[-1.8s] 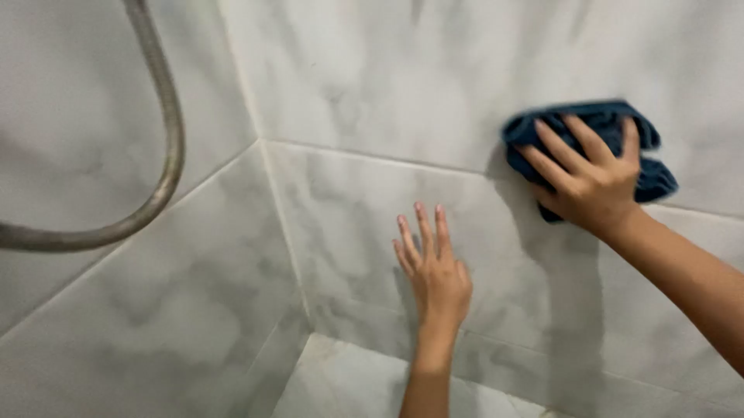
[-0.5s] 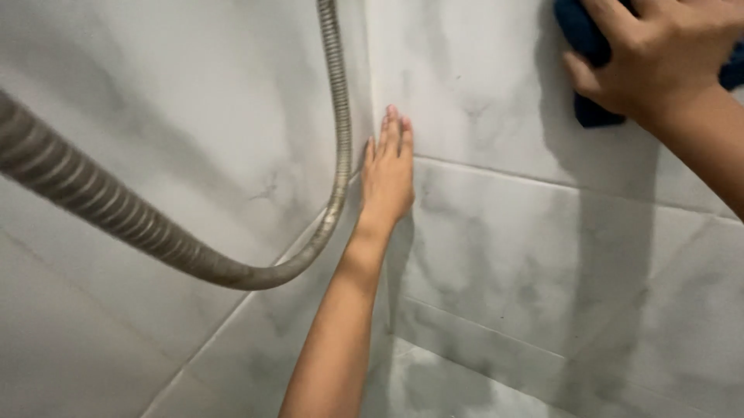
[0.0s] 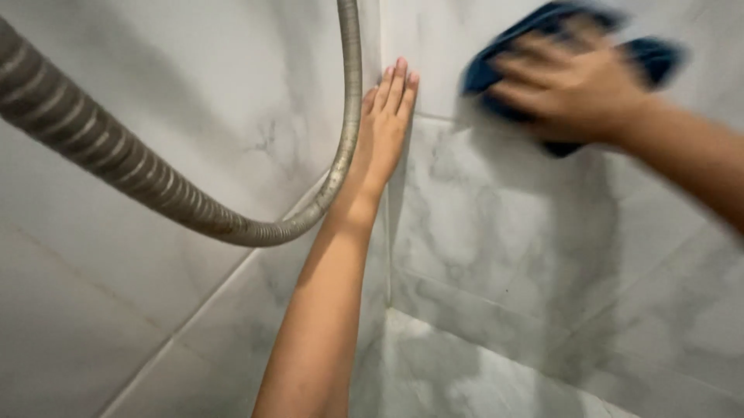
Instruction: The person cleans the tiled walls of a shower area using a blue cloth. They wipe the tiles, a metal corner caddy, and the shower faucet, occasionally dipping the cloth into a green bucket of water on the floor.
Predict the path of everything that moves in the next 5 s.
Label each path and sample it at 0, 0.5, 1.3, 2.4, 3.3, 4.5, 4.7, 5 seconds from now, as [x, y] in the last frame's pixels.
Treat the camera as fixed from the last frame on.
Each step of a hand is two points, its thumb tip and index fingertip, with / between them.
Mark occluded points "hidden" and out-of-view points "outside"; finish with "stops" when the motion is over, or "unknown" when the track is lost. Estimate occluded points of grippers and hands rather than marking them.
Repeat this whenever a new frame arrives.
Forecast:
blue cloth: [570, 70] [531, 17] [605, 53] [611, 186] [414, 284] [397, 321] [477, 329] [647, 297]
left hand: [400, 113]/[412, 70] [401, 113]/[412, 72] [398, 101]/[410, 70] [369, 212]/[402, 167] [256, 269]/[272, 213] [226, 312]/[240, 263] [262, 287]/[285, 245] [315, 308]/[337, 242]
right hand: [527, 116]/[497, 82] [459, 6]/outside [534, 82]/[541, 39] [550, 178]/[556, 178] [404, 295]/[379, 287] [396, 342]/[385, 342] [470, 353]/[454, 351] [620, 317]/[593, 303]

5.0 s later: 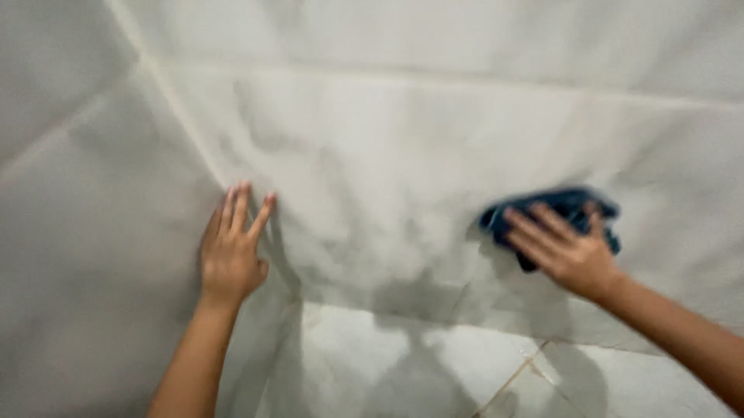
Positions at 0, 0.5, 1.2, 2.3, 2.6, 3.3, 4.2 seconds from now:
blue cloth: [551, 223] [665, 165] outside outside outside hidden outside
metal wire shower caddy: hidden hidden [680, 46] [680, 46] [680, 46] outside [691, 26]
left hand: [258, 259]/[270, 193] [530, 185]/[573, 111] outside outside outside outside outside
right hand: [529, 242]/[509, 232] [629, 181]/[612, 159] outside outside outside unknown

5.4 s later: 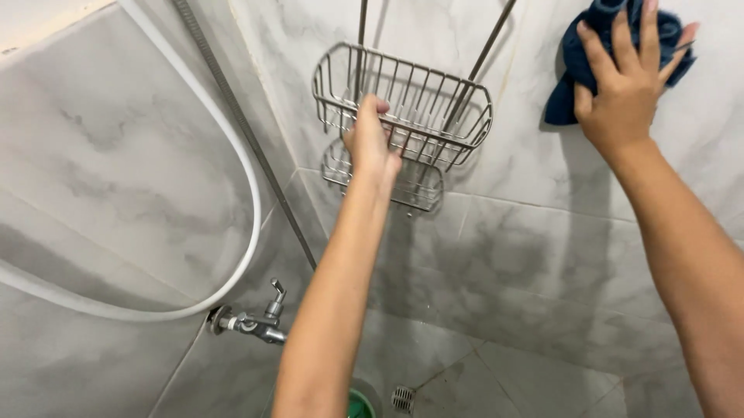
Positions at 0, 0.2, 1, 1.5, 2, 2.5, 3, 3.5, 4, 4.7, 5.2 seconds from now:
blue cloth: [618, 58] [614, 55] [546, 3] [471, 93] [434, 48] [519, 5] [283, 49] [304, 20] [319, 154] [441, 186] [460, 216]
metal wire shower caddy: [402, 107] [393, 117] [364, 176] [346, 189] [337, 189] [319, 211] [308, 214] [285, 231] [297, 228] [337, 226] [349, 244]
left hand: [380, 108]/[381, 115] [364, 110]/[369, 116] [329, 183]/[340, 180] [316, 193]/[325, 199] [306, 198]/[320, 199] [288, 222]/[297, 226] [278, 225]/[289, 227] [253, 241]/[264, 241] [266, 245]/[279, 242] [308, 239]/[315, 238] [323, 256]/[335, 250]
right hand: [589, 72]/[579, 26] [586, 78]/[577, 26] [490, 24]/outside [439, 97]/[427, 91] [384, 77]/[389, 19] [511, 17]/outside [263, 50]/[247, 26] [267, 31]/[257, 0] [306, 166]/[296, 160] [424, 200]/[411, 194] [445, 232]/[436, 222]

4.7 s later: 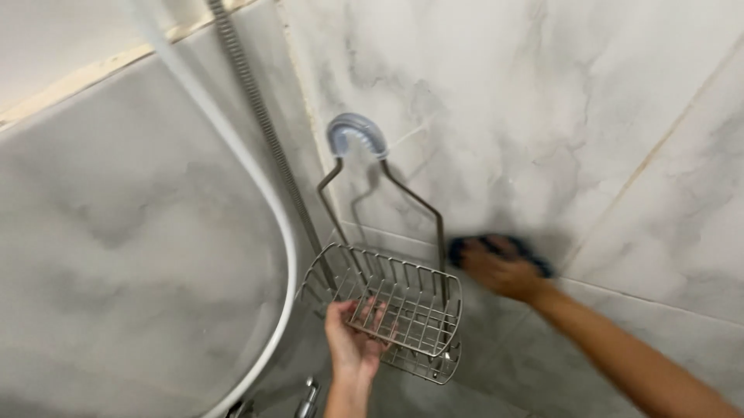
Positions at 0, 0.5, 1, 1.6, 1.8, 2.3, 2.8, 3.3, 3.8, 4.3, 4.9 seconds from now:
blue cloth: [500, 255] [518, 294] [480, 295] [572, 277] [497, 272] [539, 252] [445, 237] [428, 173] [398, 201] [466, 214] [482, 180]
metal wire shower caddy: [382, 297] [389, 315] [404, 340] [418, 357] [424, 350] [421, 336] [419, 327] [433, 300] [439, 299] [422, 288] [426, 286]
left hand: [346, 305]/[353, 302] [358, 322]/[372, 314] [374, 350]/[384, 341] [388, 366]/[393, 353] [397, 364]/[400, 351] unknown
right hand: [477, 266]/[463, 258] [496, 308]/[487, 295] [463, 306]/[451, 299] [544, 281]/[538, 274] [476, 283]/[466, 275] [519, 262]/[514, 251] [428, 248]/[414, 241] [404, 174]/[397, 167] [379, 210]/[372, 201] [447, 221]/[435, 212] [463, 179]/[453, 166]

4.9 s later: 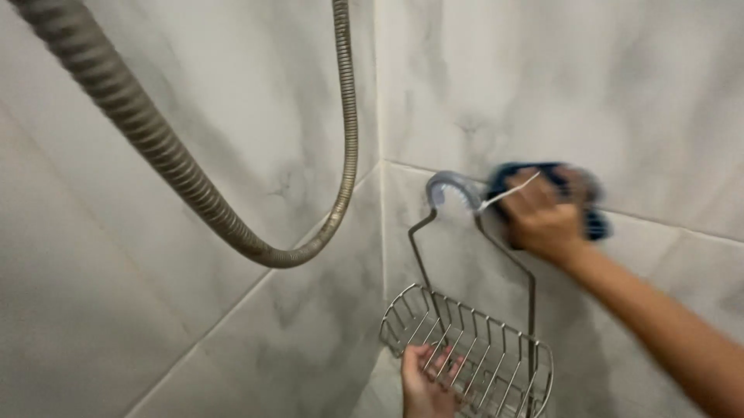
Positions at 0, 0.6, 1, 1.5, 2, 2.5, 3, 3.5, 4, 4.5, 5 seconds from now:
blue cloth: [546, 202] [433, 214] [529, 327] [553, 251] [487, 310] [684, 286] [742, 290] outside outside outside outside
metal wire shower caddy: [467, 346] [455, 350] [455, 363] [463, 380] [437, 378] [515, 391] outside [598, 384] [719, 270] [695, 224] [664, 232]
left hand: [420, 348]/[426, 347] [409, 357]/[415, 350] [413, 369]/[420, 365] [419, 384]/[436, 379] [390, 384]/[403, 384] [464, 386]/[487, 390] [482, 415]/[503, 417] [541, 388]/[526, 372] [685, 245]/[675, 267] [702, 162]/[647, 179] [651, 179]/[639, 220]
right hand: [519, 201]/[505, 183] [416, 233]/[409, 224] [515, 342]/[499, 333] [525, 252]/[517, 246] [467, 331]/[453, 317] [629, 297]/[623, 287] [691, 297]/[665, 284] outside outside outside outside

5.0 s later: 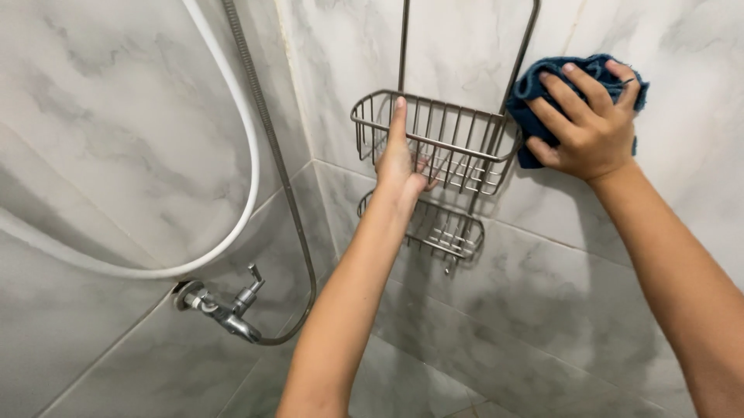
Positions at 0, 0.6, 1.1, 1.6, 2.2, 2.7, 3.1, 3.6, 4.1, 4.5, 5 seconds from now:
blue cloth: [577, 108] [576, 143] [544, 194] [537, 214] [458, 304] [46, 354] outside outside outside outside outside
metal wire shower caddy: [436, 142] [432, 134] [441, 134] [438, 130] [420, 146] [420, 146] hidden hidden hidden hidden hidden
left hand: [397, 101]/[420, 133] [389, 103]/[404, 143] [405, 182]/[404, 176] [420, 224]/[418, 212] [299, 341]/[296, 314] outside outside outside outside outside outside
right hand: [530, 120]/[531, 94] [529, 155]/[534, 133] [507, 206]/[506, 188] [510, 228]/[503, 207] [460, 296]/[466, 280] [30, 388]/[56, 325] outside outside outside outside outside

